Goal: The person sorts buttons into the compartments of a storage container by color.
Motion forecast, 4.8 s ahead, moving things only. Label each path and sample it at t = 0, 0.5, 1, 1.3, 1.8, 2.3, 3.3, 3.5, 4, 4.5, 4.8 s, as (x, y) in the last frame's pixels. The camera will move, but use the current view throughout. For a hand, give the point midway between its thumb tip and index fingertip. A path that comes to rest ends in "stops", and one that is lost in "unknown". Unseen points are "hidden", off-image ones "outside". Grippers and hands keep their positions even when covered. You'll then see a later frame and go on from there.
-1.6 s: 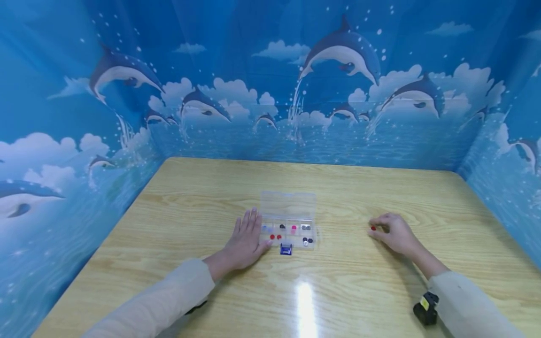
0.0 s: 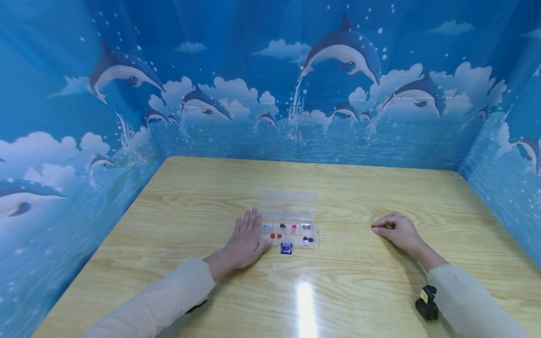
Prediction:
small red button: (373, 227) (374, 228) (373, 229) (374, 229) (373, 229) (370, 230) (355, 230) (350, 230) (344, 230) (333, 228) (328, 228)
right hand: (373, 228) (375, 229) (375, 228) (376, 228) (376, 228) (374, 228) (359, 229) (354, 229) (346, 229) (336, 229) (331, 228)

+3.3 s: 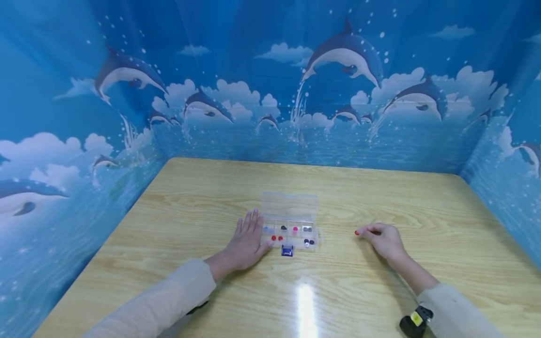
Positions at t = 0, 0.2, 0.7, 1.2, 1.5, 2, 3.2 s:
small red button: (357, 233) (352, 232) (345, 232) (334, 231) (329, 231) (320, 228) (282, 229)
right hand: (360, 232) (355, 232) (347, 232) (337, 231) (332, 230) (323, 228) (283, 229)

